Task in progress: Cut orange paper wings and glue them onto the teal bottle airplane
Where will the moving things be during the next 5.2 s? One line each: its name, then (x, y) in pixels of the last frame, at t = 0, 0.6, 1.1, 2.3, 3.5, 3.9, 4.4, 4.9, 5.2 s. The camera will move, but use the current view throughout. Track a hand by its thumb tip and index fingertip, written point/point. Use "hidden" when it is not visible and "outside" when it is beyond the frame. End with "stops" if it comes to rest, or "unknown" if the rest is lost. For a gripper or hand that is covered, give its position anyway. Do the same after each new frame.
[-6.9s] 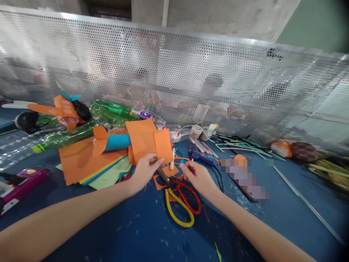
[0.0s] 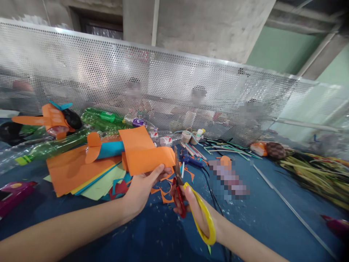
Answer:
scissors with red and yellow handles: (187, 195) (186, 194) (186, 194) (186, 193) (179, 187) (180, 192) (178, 189) stops
orange paper strip: (152, 159) (152, 160) (156, 159) (153, 161) (157, 171) (159, 172) (165, 177) (181, 202) (181, 201)
large orange paper sheet: (136, 140) (136, 140) (136, 140) (136, 140) (136, 140) (136, 140) (136, 140) (137, 146) (133, 132)
left hand: (163, 166)/(165, 166) (164, 166)/(166, 167) (164, 166)/(166, 166) (165, 169)/(167, 169) (161, 174)/(162, 184) (162, 175)/(165, 183) (164, 179)/(169, 185) (172, 205)/(177, 206) (172, 204)/(176, 206)
right hand: (183, 185)/(178, 204) (180, 186)/(180, 207) (181, 184)/(179, 204) (185, 183)/(179, 203) (180, 188)/(183, 186) (180, 185)/(185, 187) (169, 162)/(169, 160) (156, 152)/(153, 145) (150, 141)/(147, 134)

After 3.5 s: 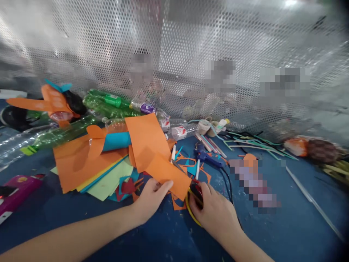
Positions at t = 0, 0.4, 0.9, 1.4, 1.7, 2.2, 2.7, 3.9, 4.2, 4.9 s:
scissors with red and yellow handles: (194, 196) (194, 202) (192, 197) (192, 197) (192, 197) (192, 197) (192, 197) (192, 197) (195, 204) (212, 195)
orange paper strip: (168, 175) (171, 178) (179, 188) (199, 224) (199, 225) (198, 222) (195, 221) (166, 153) (163, 136) (169, 146)
large orange paper sheet: (148, 139) (148, 139) (148, 139) (146, 146) (140, 129) (122, 124) (119, 129) stops
left hand: (173, 181)/(174, 190) (175, 183)/(177, 191) (178, 193)/(183, 197) (187, 227)/(191, 224) (186, 227)/(191, 226) (187, 225)/(186, 226) (184, 223)/(182, 227) (171, 162)/(172, 170) (168, 147)/(170, 144) (173, 155)/(175, 153)
right hand: (194, 194)/(198, 191) (194, 191)/(199, 193) (183, 164)/(182, 161) (167, 149)/(164, 140) (161, 137)/(157, 126) (145, 138)/(133, 122) (149, 134)/(141, 121) (190, 189)/(200, 193) (194, 208)/(198, 208) (200, 200)/(205, 191)

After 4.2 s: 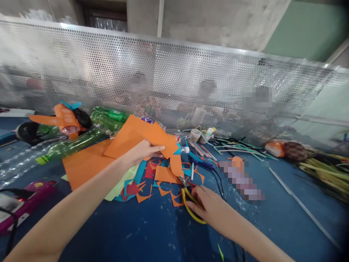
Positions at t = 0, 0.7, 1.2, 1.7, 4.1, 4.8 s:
scissors with red and yellow handles: (191, 198) (204, 187) (208, 191) (201, 198) hidden (202, 202)
orange paper strip: (162, 140) (167, 148) (173, 146) (179, 151) (183, 158) (186, 166)
left hand: (166, 149)/(168, 147) (171, 154)/(172, 154) (177, 157)/(179, 158) (182, 164)/(180, 170) (184, 163)/(176, 172) (188, 170)/(189, 180)
right hand: (191, 202)/(194, 202) (195, 192)/(199, 186) (206, 198)/(195, 194) (202, 208)/(191, 203) unknown

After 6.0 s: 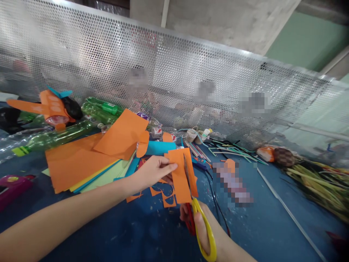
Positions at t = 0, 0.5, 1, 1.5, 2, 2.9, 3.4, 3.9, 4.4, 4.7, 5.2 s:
scissors with red and yellow handles: (195, 208) (196, 209) (195, 203) (194, 202) (196, 203) (195, 193) (180, 204) stops
orange paper strip: (180, 175) (181, 179) (180, 177) (179, 177) (179, 183) (164, 175) (167, 181) (172, 177) (172, 177) (186, 169) (166, 151)
teal bottle airplane: (160, 148) (160, 148) (160, 148) (160, 148) (160, 148) (160, 148) (160, 148) (160, 148) (167, 148) (159, 131) (154, 163)
left hand: (181, 166)/(179, 174) (184, 169)/(183, 178) (180, 168)/(177, 177) (180, 168)/(177, 176) (183, 175)/(177, 183) (171, 172)/(169, 173) (168, 181)/(169, 182) (171, 151)/(170, 149) (158, 154)/(160, 145) (152, 140)/(156, 127) (157, 151)/(153, 149)
right hand: (194, 213)/(187, 221) (194, 212)/(188, 220) (191, 203)/(187, 221) (190, 202)/(188, 217) (195, 206)/(190, 216) (187, 184)/(187, 198) (184, 196)/(192, 207) (189, 186)/(188, 184) (193, 180)/(192, 176) (200, 169)/(198, 168) (176, 151)/(177, 152)

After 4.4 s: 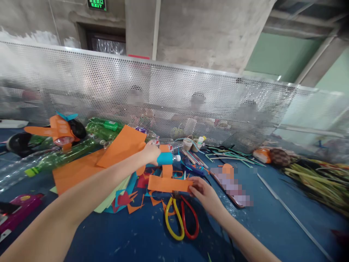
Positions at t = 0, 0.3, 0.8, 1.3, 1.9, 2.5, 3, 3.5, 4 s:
scissors with red and yellow handles: (180, 211) (180, 211) (180, 211) (180, 211) (180, 211) (180, 211) (179, 212) (209, 208) (185, 181)
orange paper strip: (170, 185) (182, 176) (163, 160) (159, 164) (157, 165) (157, 157) (161, 161) (157, 161) (160, 149)
teal bottle airplane: (164, 158) (156, 143) (151, 171) stops
left hand: (157, 165)/(158, 156) (150, 151)/(153, 140) (154, 161)/(151, 160) (147, 141)/(152, 160) (151, 166)/(154, 164) (153, 157)/(155, 156) (157, 161)/(158, 161) (157, 161)/(159, 160) (159, 150)/(160, 154)
right hand: (189, 185)/(189, 182) (194, 174)/(193, 174) (172, 159)/(173, 161) (170, 161)/(171, 162) (168, 162)/(168, 163) (182, 212)/(190, 206) (182, 215)/(186, 216) (208, 223)/(209, 227) (182, 184)/(173, 185)

